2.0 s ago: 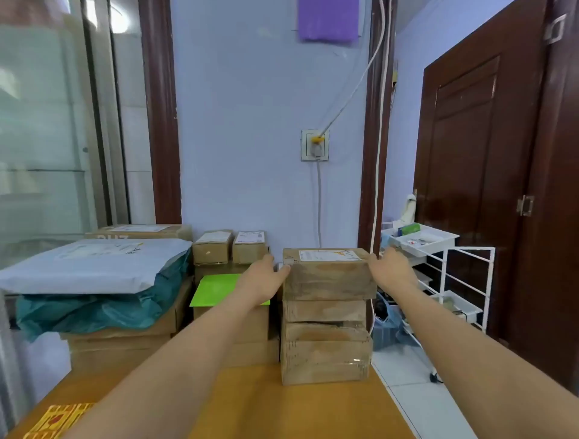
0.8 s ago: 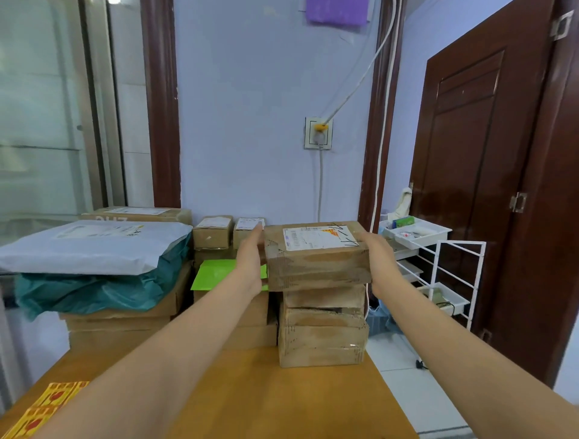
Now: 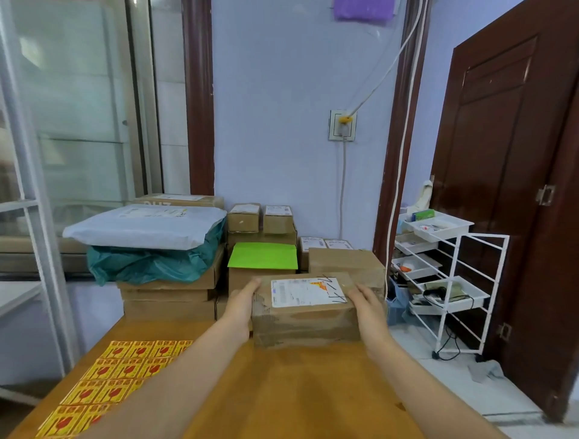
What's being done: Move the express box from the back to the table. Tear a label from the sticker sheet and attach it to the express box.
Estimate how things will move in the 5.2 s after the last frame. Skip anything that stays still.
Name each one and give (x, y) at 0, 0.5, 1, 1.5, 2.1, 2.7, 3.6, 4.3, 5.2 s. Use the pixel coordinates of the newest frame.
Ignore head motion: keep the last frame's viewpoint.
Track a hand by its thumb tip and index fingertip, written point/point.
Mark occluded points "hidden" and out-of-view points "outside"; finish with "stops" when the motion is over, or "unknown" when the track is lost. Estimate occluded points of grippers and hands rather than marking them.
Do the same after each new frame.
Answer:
taped cardboard box with white shipping label: (305, 310) (290, 351) (285, 364) stops
yellow and red fragile sticker: (184, 347) (184, 347) (184, 347) (184, 347) (184, 347) (184, 347) (184, 347) (178, 357) (224, 319)
left hand: (261, 281)/(261, 292) (247, 322)/(249, 333) (242, 342)/(244, 347) (224, 348)/(224, 348) (176, 361)/(170, 340) (185, 365)/(180, 348) (184, 363)/(178, 345) (188, 368)/(177, 353) (188, 331)/(191, 336)
right hand: (350, 286)/(349, 279) (330, 327)/(332, 320) (330, 350)/(328, 343) (322, 353)/(330, 333) (176, 406)/(188, 367) (192, 362)/(203, 341) (196, 360)/(194, 347) (201, 347)/(197, 348) (242, 304)/(236, 305)

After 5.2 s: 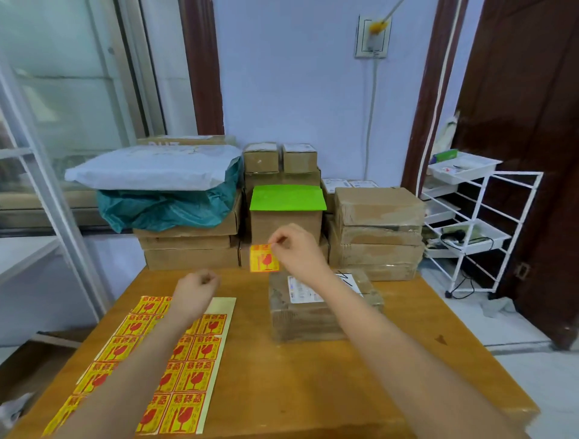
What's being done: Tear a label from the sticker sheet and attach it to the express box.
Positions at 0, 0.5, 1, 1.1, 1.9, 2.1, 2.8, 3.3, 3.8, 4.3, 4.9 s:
yellow and red fragile sticker: (264, 258) (336, 274) (339, 282) (338, 283) (336, 285) stops
left hand: (216, 276)/(220, 281) (319, 259)/(320, 266) (320, 271)/(323, 277) (322, 272)/(322, 279) (325, 280)/(317, 281) (324, 280)/(316, 282) (324, 283)/(317, 281) (315, 281)/(316, 276) (314, 279)/(316, 274) (318, 281)/(320, 271) (325, 282)/(314, 258)
right hand: (273, 246)/(267, 247) (332, 267)/(328, 271) (331, 268)/(331, 274) (330, 268)/(330, 274) (332, 273)/(329, 277) (332, 275)/(329, 277) (330, 280)/(329, 280) (323, 283)/(324, 261) (340, 276)/(325, 258) (321, 282)/(323, 261) (333, 279)/(325, 262)

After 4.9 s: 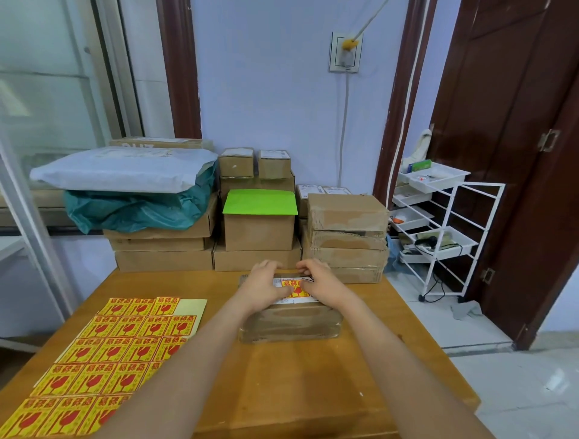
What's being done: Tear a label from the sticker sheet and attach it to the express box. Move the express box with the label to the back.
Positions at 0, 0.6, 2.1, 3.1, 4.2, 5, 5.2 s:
taped cardboard box with white shipping label: (290, 310) (292, 309) (258, 276) (253, 265) stops
plain cardboard box with dark taped seam: (347, 221) (347, 221) (347, 221) (347, 221) (371, 221) (296, 319) (283, 319)
yellow and red fragile sticker: (295, 288) (296, 287) (262, 261) hidden hidden (262, 256) (262, 256)
left hand: (293, 283)/(283, 260) (285, 279)/(275, 267) (249, 275)/(237, 255) (291, 236)/(284, 226) (337, 185)/(325, 185) (255, 296)/(256, 293) (240, 299)/(242, 290)
right hand: (300, 281)/(295, 264) (312, 280)/(296, 266) (276, 266)/(282, 255) (328, 225)/(322, 222) (415, 196)/(407, 205) (338, 302)/(340, 286) (322, 304)/(325, 289)

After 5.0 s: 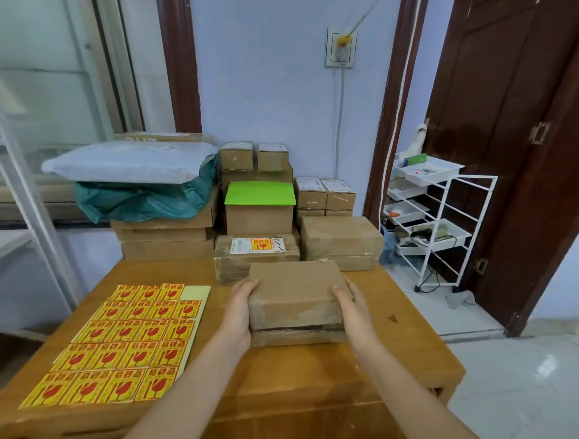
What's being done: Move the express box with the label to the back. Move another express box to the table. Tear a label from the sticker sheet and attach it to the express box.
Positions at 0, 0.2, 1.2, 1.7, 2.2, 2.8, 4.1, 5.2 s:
plain cardboard box with dark taped seam: (296, 301) (284, 302) (279, 286) stops
yellow and red fragile sticker: (170, 291) (170, 291) (170, 291) (170, 291) (170, 291) (170, 291) (174, 283) (166, 255)
left hand: (257, 279)/(258, 278) (243, 282)/(244, 275) (215, 262)/(218, 257) (159, 280)/(156, 272) (160, 282)/(167, 279) (161, 282)/(167, 280) (168, 296)/(169, 269) (159, 254)/(161, 264)
right hand: (335, 284)/(337, 270) (320, 286)/(322, 273) (272, 262)/(265, 247) (179, 302)/(180, 282) (180, 286)/(180, 273) (182, 284)/(177, 285) (191, 278)/(184, 280) (172, 264)/(169, 244)

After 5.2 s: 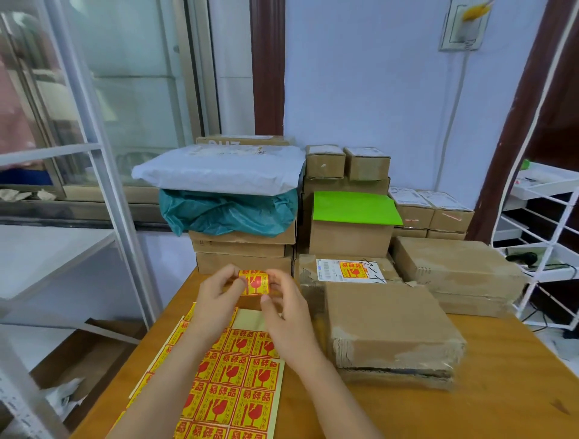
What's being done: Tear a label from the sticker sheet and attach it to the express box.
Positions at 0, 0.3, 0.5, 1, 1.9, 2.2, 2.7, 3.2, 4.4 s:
yellow and red fragile sticker: (254, 282) (305, 273) (354, 276) (392, 299) (390, 304) (390, 304) (389, 304) (384, 304) (381, 304)
left hand: (244, 278)/(246, 291) (292, 270)/(292, 289) (333, 267)/(350, 281) (378, 282)/(369, 305) (379, 291)/(371, 306) (379, 292)/(374, 306) (378, 296)/(369, 306) (373, 291)/(355, 284) (366, 284)/(354, 276)
right hand: (260, 293)/(258, 269) (323, 262)/(327, 230) (364, 255)/(363, 254) (390, 276)/(395, 289) (385, 293)/(395, 297) (385, 293)/(395, 298) (384, 295)/(396, 300) (394, 295)/(389, 283) (391, 296)/(378, 271)

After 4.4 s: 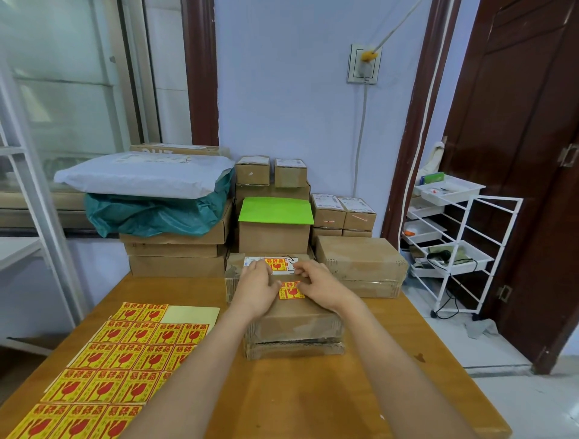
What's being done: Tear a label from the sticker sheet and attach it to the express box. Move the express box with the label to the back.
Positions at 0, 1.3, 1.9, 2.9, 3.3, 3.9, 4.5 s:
plain cardboard box with dark taped seam: (294, 317) (294, 314) (295, 273) (276, 252) stops
yellow and red fragile sticker: (290, 290) (291, 290) (295, 254) (276, 228) stops
left hand: (279, 274)/(271, 268) (251, 294)/(249, 281) (279, 275)/(239, 241) (236, 230)/(243, 233) (225, 238)/(231, 240) (273, 316)/(274, 318) (361, 269)/(349, 260)
right hand: (300, 283)/(293, 263) (339, 294)/(336, 287) (341, 267)/(341, 246) (319, 234)/(311, 235) (326, 233)/(319, 241) (368, 285)/(360, 286) (416, 288)/(410, 290)

